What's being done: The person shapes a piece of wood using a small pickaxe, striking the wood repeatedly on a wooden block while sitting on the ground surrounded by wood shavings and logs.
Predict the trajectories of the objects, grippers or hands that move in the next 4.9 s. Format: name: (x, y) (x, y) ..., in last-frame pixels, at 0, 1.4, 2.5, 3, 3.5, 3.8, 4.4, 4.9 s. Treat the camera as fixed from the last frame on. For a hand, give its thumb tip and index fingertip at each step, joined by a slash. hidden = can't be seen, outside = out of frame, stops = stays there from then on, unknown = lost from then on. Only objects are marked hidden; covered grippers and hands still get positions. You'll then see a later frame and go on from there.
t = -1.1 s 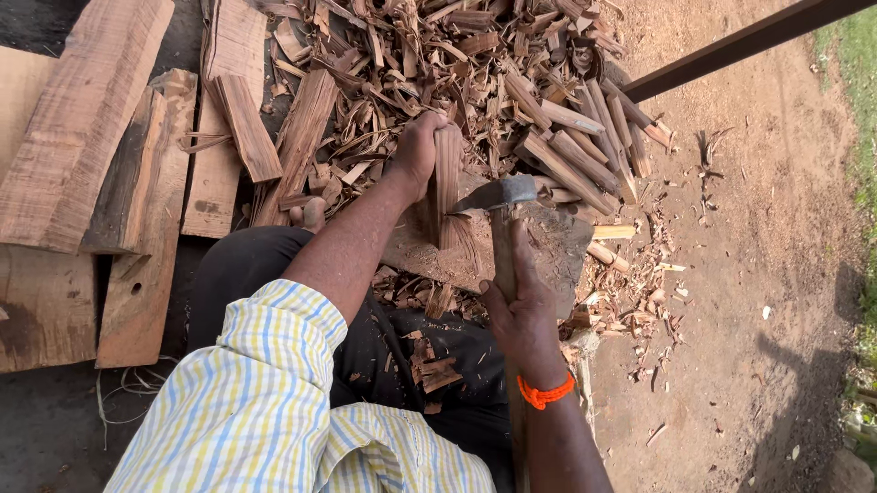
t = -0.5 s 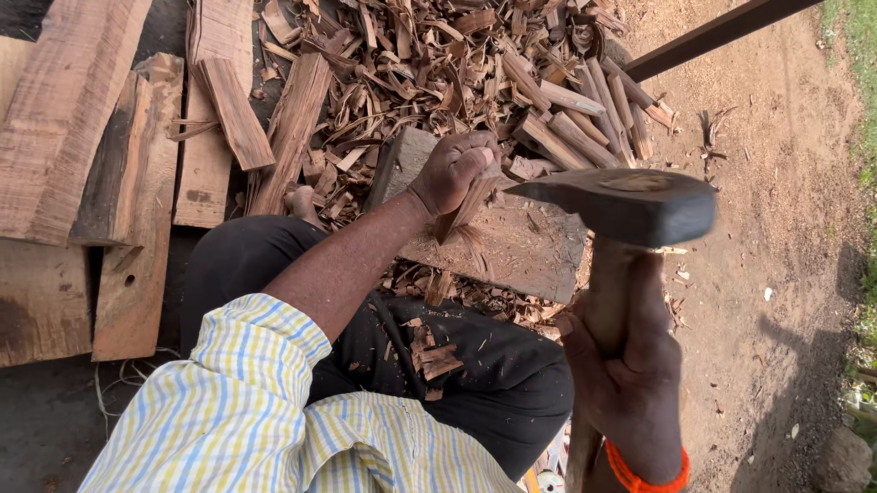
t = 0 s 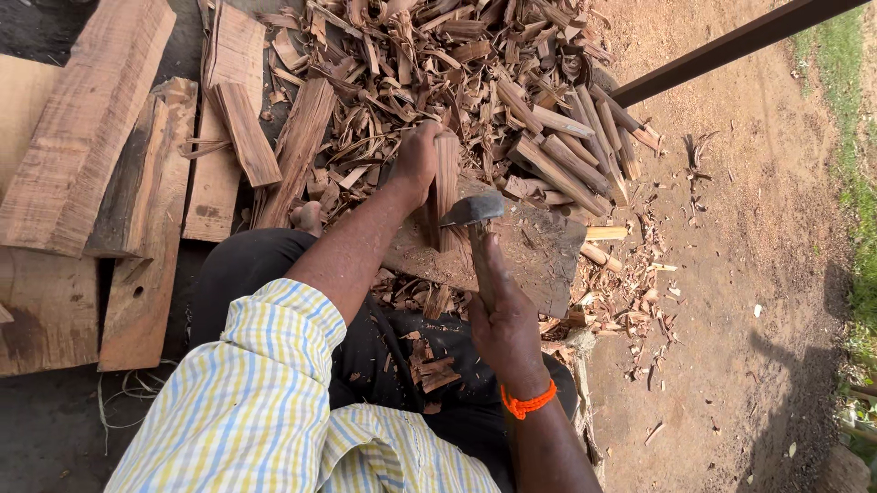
small pickaxe with wooden handle: (484, 260) (620, 279) (513, 261) (495, 263) (643, 262) (504, 268) (657, 292) (518, 265)
short reddish-brown wood piece: (443, 189) (462, 202) (454, 205) (453, 202) (456, 207) (459, 203) (463, 210) (454, 194)
left hand: (437, 125)/(451, 144) (483, 152)/(485, 165) (479, 159)/(476, 173) (468, 144)/(469, 161) (472, 154)/(477, 171) (472, 141)/(480, 159) (485, 160)/(491, 175) (463, 133)/(471, 154)
right hand: (475, 297)/(491, 233) (557, 313)/(628, 239) (515, 300)/(561, 228) (486, 302)/(511, 233) (581, 302)/(670, 236) (493, 303)/(521, 237) (597, 323)/(689, 261) (497, 302)/(536, 239)

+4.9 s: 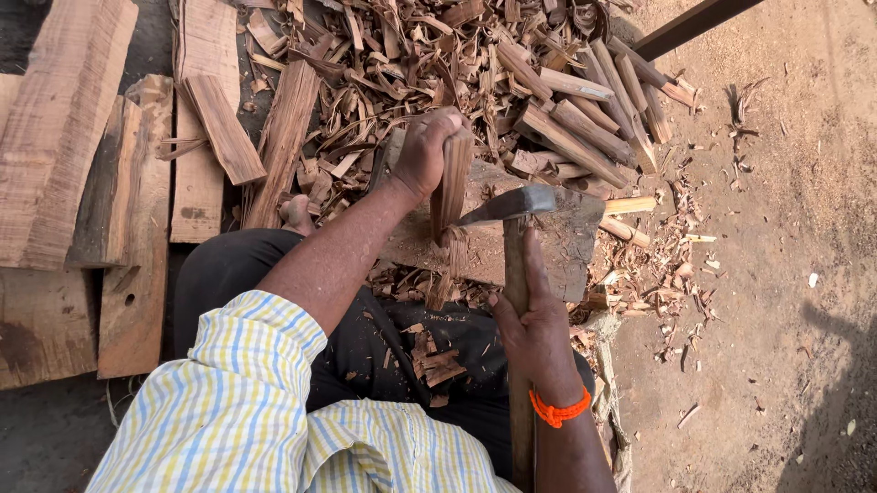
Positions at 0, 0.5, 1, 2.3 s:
small pickaxe with wooden handle: (517, 257) (583, 268) (564, 273) (574, 265)
short reddish-brown wood piece: (451, 185) (466, 204) (461, 196) (462, 194)
left hand: (457, 120)/(467, 141) (487, 158)/(489, 167) (472, 138)/(482, 155) (478, 132)/(486, 149)
right hand: (496, 297)/(534, 229) (546, 307)/(601, 235) (539, 316)/(587, 241) (543, 303)/(608, 223)

